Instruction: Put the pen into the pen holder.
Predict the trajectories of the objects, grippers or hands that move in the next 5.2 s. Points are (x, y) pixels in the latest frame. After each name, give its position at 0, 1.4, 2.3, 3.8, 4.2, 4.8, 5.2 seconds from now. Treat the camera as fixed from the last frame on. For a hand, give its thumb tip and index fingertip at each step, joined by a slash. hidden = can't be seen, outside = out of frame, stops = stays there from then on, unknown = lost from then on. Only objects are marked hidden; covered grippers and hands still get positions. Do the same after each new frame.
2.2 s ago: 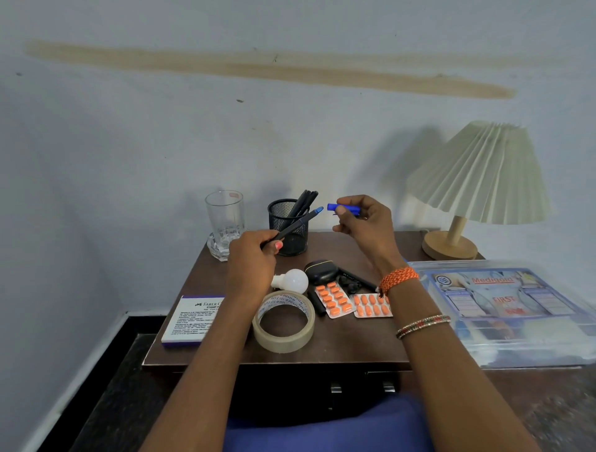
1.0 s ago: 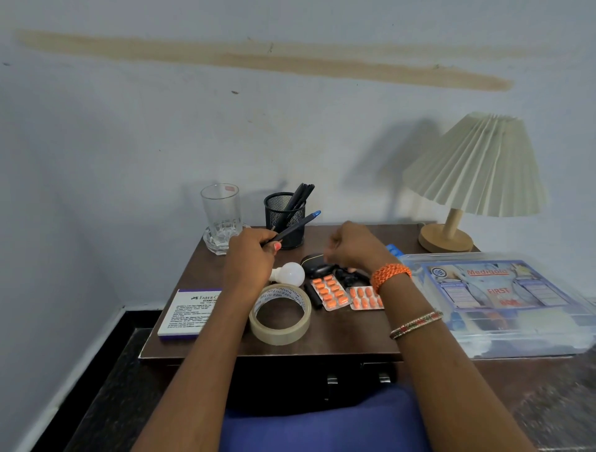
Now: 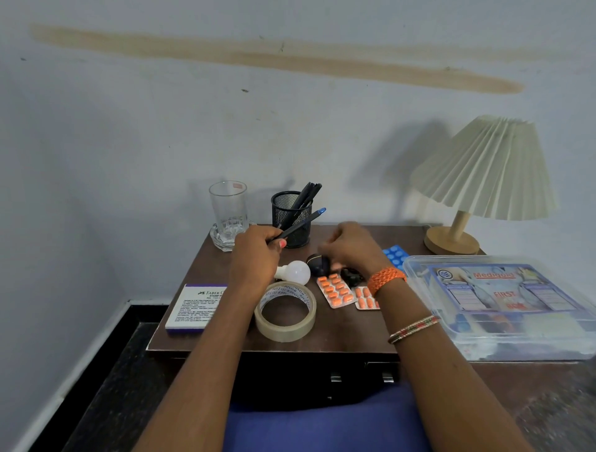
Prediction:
black pen with blue tip: (296, 226) (313, 223) (326, 191) (305, 201) stops
blue pen cap: hidden (347, 259) (347, 259) (347, 259) (345, 256) (287, 221) (289, 225)
black pen cap: hidden (335, 206) (353, 185) hidden hidden hidden hidden
left hand: (282, 237)/(285, 229) (295, 227)/(301, 236) (270, 228)/(264, 209) (275, 244)/(293, 236) (279, 244)/(298, 239) (293, 225)/(302, 227) (293, 228)/(294, 227)
right hand: (319, 250)/(325, 250) (344, 198)/(348, 203) (358, 181)/(365, 186) (361, 251)/(360, 248) (351, 253)/(358, 246) (295, 235)/(291, 235) (373, 241)/(368, 237)

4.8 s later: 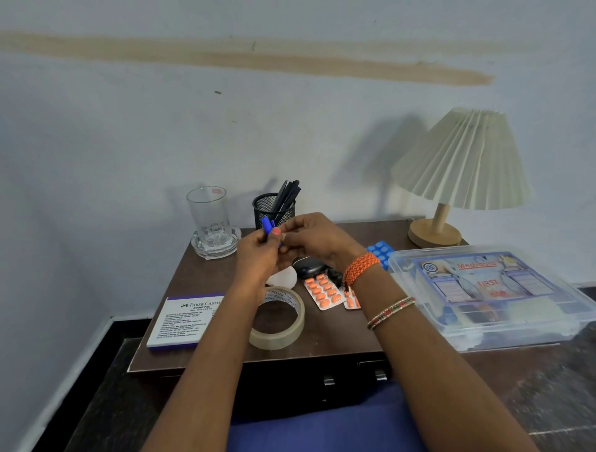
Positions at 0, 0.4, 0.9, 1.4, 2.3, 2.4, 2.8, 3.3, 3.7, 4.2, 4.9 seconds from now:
blue pen cap: (267, 226) (270, 230) (290, 249) (262, 233) (265, 236) (263, 234) (269, 233) (268, 233) (326, 180) (302, 175) (287, 201)
black marker pen body: (350, 272) (350, 272) (350, 273) (307, 206) (291, 222) (290, 224) (291, 229) (280, 240) (304, 210) (281, 201) (273, 219)
left hand: (276, 228)/(285, 230) (276, 232)/(277, 230) (286, 245)/(292, 242) (259, 234)/(261, 224) (260, 231)/(262, 223) (258, 230)/(259, 221) (258, 229)/(266, 224) (264, 231)/(261, 212) (255, 223)/(254, 209) (246, 247)/(249, 231) (242, 245)/(258, 236)
right hand: (279, 239)/(275, 238) (358, 239)/(353, 235) (344, 261)/(345, 251) (326, 208)/(314, 203) (304, 216)/(291, 213) (304, 216)/(291, 214) (306, 227)/(293, 223) (281, 242)/(281, 238) (311, 188)/(326, 163) (304, 180)/(303, 168) (300, 191)/(299, 191)

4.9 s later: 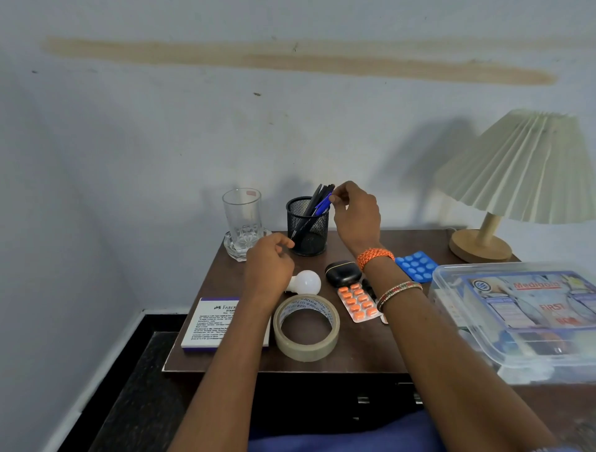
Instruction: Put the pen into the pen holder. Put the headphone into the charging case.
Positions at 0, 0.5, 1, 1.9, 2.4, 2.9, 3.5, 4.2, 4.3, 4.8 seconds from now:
black earbud charging case with orange interior: (343, 273) (343, 273) (343, 273) (334, 213) (313, 213) (329, 197) (334, 207) (334, 221) stops
left hand: (276, 249)/(292, 241) (280, 249)/(296, 241) (288, 248)/(297, 232) (319, 225)/(315, 210) (309, 222)/(293, 193) (325, 213)/(298, 175) (335, 221)/(327, 173) (328, 236)/(328, 193) (330, 236)/(330, 194) (325, 237)/(328, 194)
right hand: (337, 196)/(335, 195) (357, 215)/(347, 187) (347, 253)/(347, 248) (327, 232)/(335, 199) (329, 213)/(327, 190) (347, 175)/(359, 161) (352, 178)/(347, 183) (379, 270)/(371, 271) (376, 270)/(370, 268) (364, 277)/(363, 275)

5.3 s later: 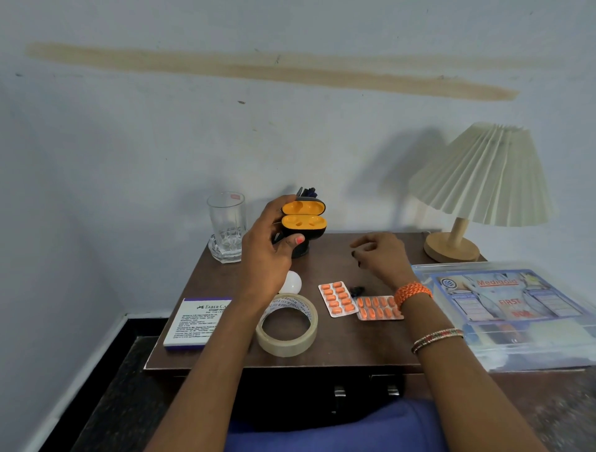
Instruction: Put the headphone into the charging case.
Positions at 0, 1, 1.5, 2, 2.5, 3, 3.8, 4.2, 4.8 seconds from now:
black earbud charging case with orange interior: (304, 221) (302, 209) (297, 208) (304, 220) (306, 224) (306, 225) (308, 225) (307, 226) (314, 235)
black earbud: (355, 254) (317, 209) (313, 206) (318, 212) (324, 215) (311, 216) (303, 221) (300, 223) (308, 231)
left hand: (300, 235)/(298, 196) (294, 226)/(285, 186) (293, 225)/(281, 186) (300, 232)/(294, 191) (301, 236)/(296, 196) (307, 240)/(306, 197) (307, 239)/(303, 197) (302, 243)/(299, 201) (308, 250)/(312, 208)
right hand: (361, 251)/(354, 247) (325, 197)/(322, 191) (322, 196)/(319, 196) (320, 214)/(311, 204) (328, 209)/(317, 207) (317, 217)/(316, 205) (330, 215)/(305, 209) (362, 222)/(342, 218) (354, 277)/(349, 278)

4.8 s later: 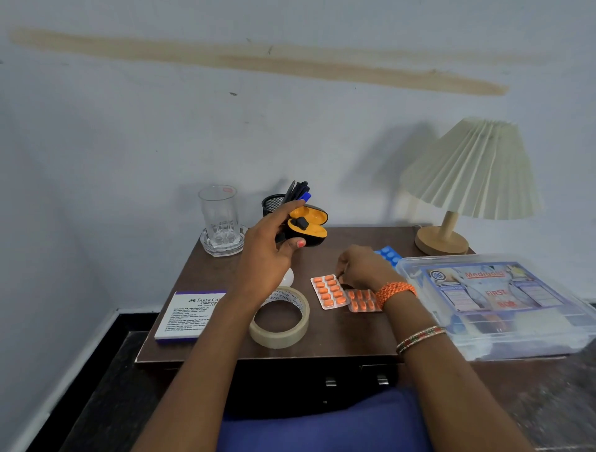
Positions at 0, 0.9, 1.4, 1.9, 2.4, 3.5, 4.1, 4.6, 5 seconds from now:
black earbud charging case with orange interior: (306, 227) (302, 220) (298, 216) (303, 224) (303, 229) (300, 227) (297, 225) (307, 230) (296, 229)
black earbud: (300, 223) (294, 216) (289, 212) (294, 220) (296, 225) (292, 222) (290, 219) (299, 224) hidden
black earbud: (346, 284) (319, 209) (312, 209) (319, 217) (316, 227) (313, 223) (308, 224) (317, 228) hidden
left hand: (300, 242)/(304, 201) (299, 234)/(295, 195) (296, 232)/(290, 194) (300, 238)/(294, 199) (301, 243)/(298, 203) (292, 240)/(295, 201) (293, 238)/(291, 197) (301, 242)/(298, 203) (294, 235)/(283, 208)
right hand: (346, 270)/(342, 271) (326, 201)/(327, 199) (323, 202)/(319, 200) (326, 205)/(322, 208) (319, 214)/(322, 219) (319, 224)/(309, 213) (341, 219)/(315, 216) (325, 214)/(315, 215) (311, 238)/(304, 212)

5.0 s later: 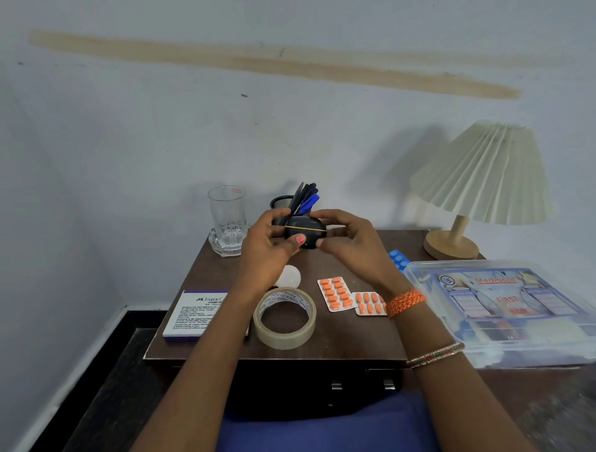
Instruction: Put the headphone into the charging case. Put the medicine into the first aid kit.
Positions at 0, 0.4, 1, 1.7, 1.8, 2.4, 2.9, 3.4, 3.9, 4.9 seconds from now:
black earbud charging case with orange interior: (304, 231) (346, 223) (334, 233) stops
clear plastic first aid box: (505, 308) (505, 308) (505, 308) (505, 308) (505, 308) (505, 308) (487, 307) (445, 301) (442, 301) (455, 310)
left hand: (303, 237)/(292, 209) (297, 239)/(291, 218) (273, 248)/(286, 221) (271, 249)/(291, 231) (271, 249)/(291, 231) (348, 258)/(366, 238) (468, 351)/(480, 308) (402, 333)/(404, 296) (394, 326)/(407, 290) (402, 331)/(408, 313)
right hand: (319, 239)/(313, 214) (340, 236)/(349, 211) (335, 236)/(338, 223) (337, 236)/(335, 214) (338, 235)/(335, 214) (407, 233)/(394, 222) (529, 361)/(536, 302) (466, 345)/(481, 298) (496, 355)/(483, 297) (494, 361)/(488, 315)

